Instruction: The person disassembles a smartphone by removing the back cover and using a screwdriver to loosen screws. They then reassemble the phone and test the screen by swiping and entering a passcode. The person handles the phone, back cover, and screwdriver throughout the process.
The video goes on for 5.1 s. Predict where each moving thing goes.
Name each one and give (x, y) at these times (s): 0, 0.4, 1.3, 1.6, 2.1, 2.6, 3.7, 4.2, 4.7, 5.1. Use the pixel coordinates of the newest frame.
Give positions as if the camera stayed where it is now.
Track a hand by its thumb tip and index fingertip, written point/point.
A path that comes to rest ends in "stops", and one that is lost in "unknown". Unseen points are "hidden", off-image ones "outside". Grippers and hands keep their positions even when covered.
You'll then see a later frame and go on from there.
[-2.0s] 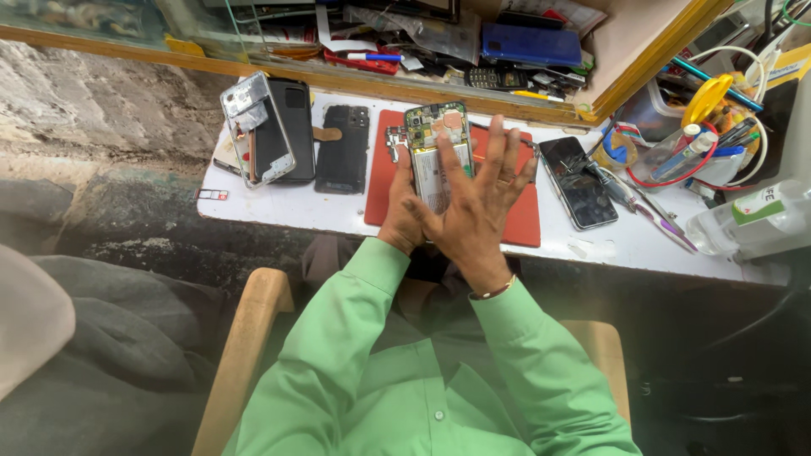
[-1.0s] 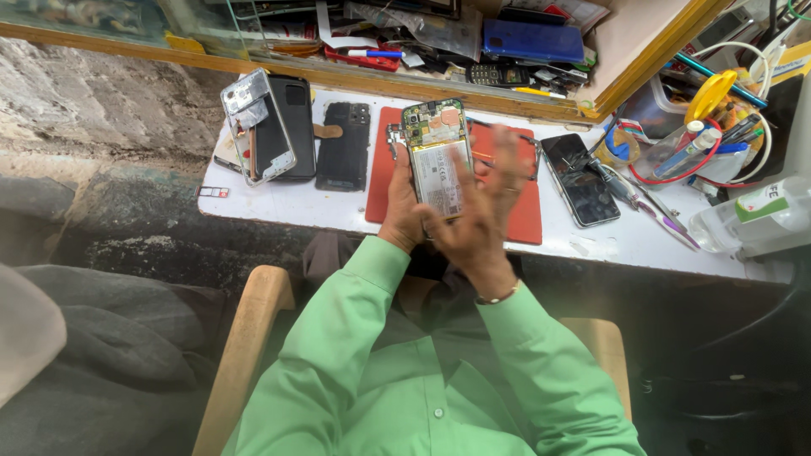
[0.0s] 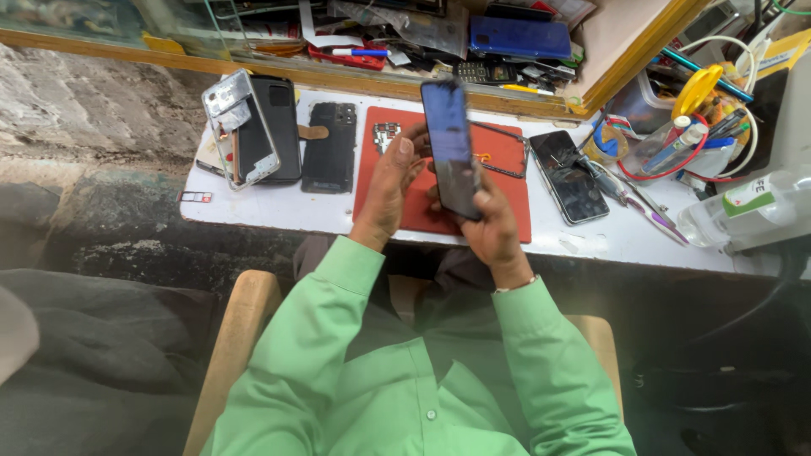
smartphone with back cover removed: (451, 149) (456, 138) (429, 147) (428, 146) (417, 148) (413, 161) (423, 166) (425, 165) (428, 166) (437, 167)
left hand: (410, 136)/(436, 116) (407, 134)/(428, 112) (398, 123)/(437, 126) (397, 122)/(437, 127) (390, 118)/(437, 128) (420, 167)/(432, 153) (427, 175)/(439, 147) (428, 173)/(441, 152) (433, 173)/(445, 152) (446, 175)/(448, 150)
right hand: (480, 194)/(454, 153) (495, 166)/(452, 145) (443, 178)/(451, 131) (473, 179)/(484, 130) (463, 143)/(454, 139) (453, 142)/(445, 142) (461, 144)/(453, 146) (462, 145)/(455, 144) (468, 143)/(460, 145) (483, 146)/(471, 149)

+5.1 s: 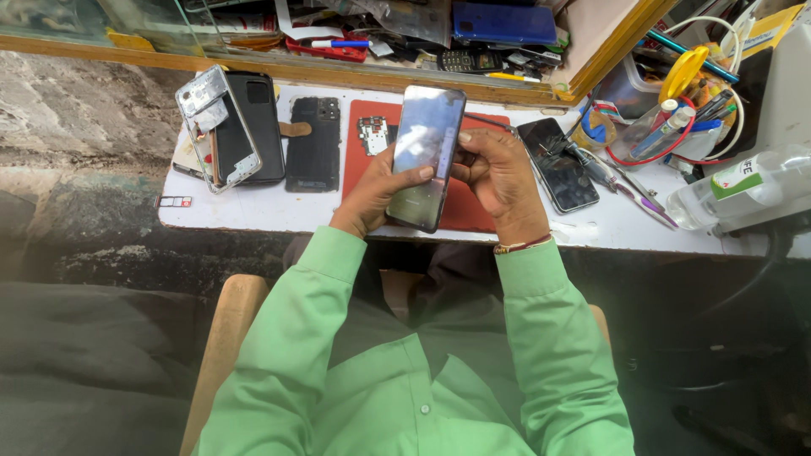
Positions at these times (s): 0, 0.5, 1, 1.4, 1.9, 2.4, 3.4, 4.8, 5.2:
smartphone with back cover removed: (424, 158) (429, 156) (423, 150) (414, 139) stops
left hand: (434, 166)/(435, 140) (436, 165)/(444, 144) (424, 143)/(435, 127) (377, 106)/(425, 116) (375, 106)/(433, 118) (371, 108)/(427, 116) (370, 108)/(428, 118) (370, 109)/(429, 120) (368, 108)/(424, 112)
right hand: (470, 135)/(458, 138) (471, 130)/(457, 131) (475, 123)/(456, 125) (456, 169)/(455, 144) (437, 176)/(462, 137) (411, 204)/(420, 164) (413, 221)/(417, 183) (416, 213)/(433, 169) (396, 194)/(413, 148)

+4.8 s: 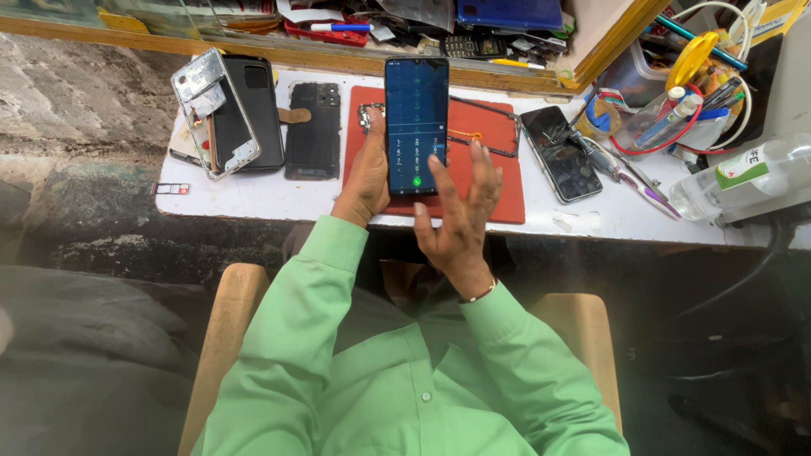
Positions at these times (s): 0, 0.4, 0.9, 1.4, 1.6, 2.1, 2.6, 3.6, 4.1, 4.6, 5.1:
smartphone with back cover removed: (417, 127) (416, 127) (416, 126) (417, 127) (416, 127) (415, 126) (415, 125) (413, 125) (412, 125) (412, 127) (393, 148)
left hand: (372, 95)/(432, 107) (369, 93)/(427, 99) (370, 96)/(428, 104) (370, 93)/(430, 100) (368, 93)/(432, 101) (368, 90)/(428, 96) (366, 95)/(437, 103) (396, 82)/(470, 92) (368, 91)/(434, 100) (364, 90)/(426, 94) (376, 122)/(396, 120)
right hand: (417, 203)/(435, 158) (397, 183)/(415, 137) (383, 197)/(397, 151) (390, 204)/(405, 158) (400, 199)/(416, 158) (386, 211)/(404, 164) (435, 191)/(460, 148) (417, 224)/(422, 199) (432, 220)/(432, 188) (443, 174)/(456, 143) (444, 166)/(449, 139)

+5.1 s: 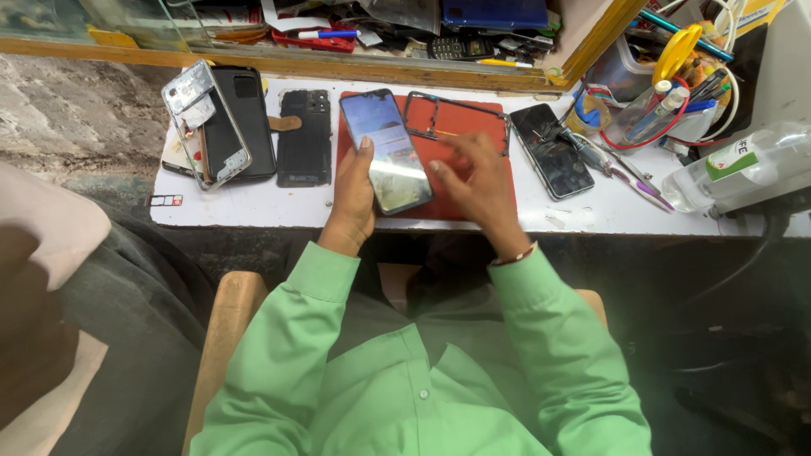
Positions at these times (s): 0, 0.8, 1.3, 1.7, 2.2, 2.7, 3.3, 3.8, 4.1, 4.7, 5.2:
smartphone with back cover removed: (385, 151) (397, 148) (402, 157) (408, 163) (386, 140) (408, 135) (418, 142) stops
hollow black phone frame: (457, 123) (469, 121) (460, 115) (460, 115) (460, 121) (498, 107) (513, 147) (479, 157) (449, 179) (448, 188) (433, 203)
small orange pin tool: (442, 133) (458, 152) (419, 141) (429, 143) (441, 145) hidden hidden hidden hidden hidden hidden
left hand: (366, 126)/(388, 123) (376, 124)/(403, 118) (394, 139)/(419, 140) (404, 143)/(418, 141) (381, 114)/(390, 109) (411, 114)/(393, 113) (423, 133)/(391, 125) (467, 146)/(479, 133) (378, 112)/(423, 98) (455, 176)/(454, 153) (448, 190)/(450, 181)
right hand: (437, 167)/(441, 140) (467, 138)/(471, 135) (432, 138)/(427, 135) (428, 133)/(426, 137) (459, 134)/(460, 129) (507, 129)/(508, 129) (546, 190)/(534, 185) (493, 204)/(489, 195) (501, 198)/(482, 196) (479, 207)/(460, 208) (469, 181)/(455, 189)

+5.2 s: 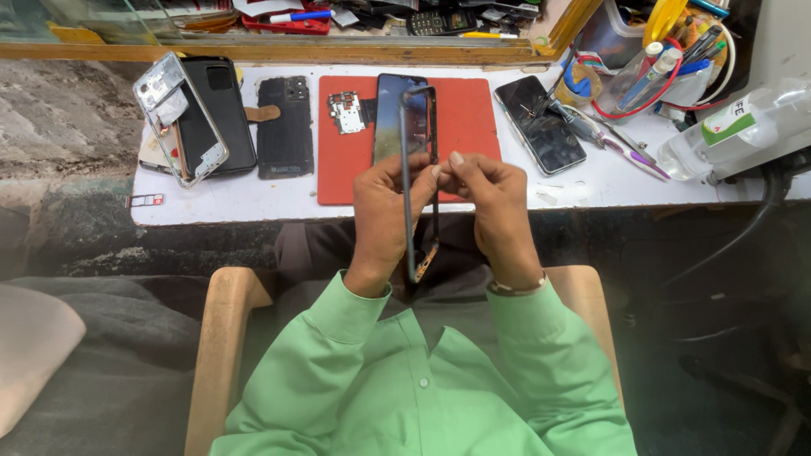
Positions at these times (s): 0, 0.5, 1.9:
hollow black phone frame: (421, 185) (439, 187) (424, 188)
right hand: (457, 159)/(443, 169) (446, 146)/(438, 143) (445, 184)/(442, 176)

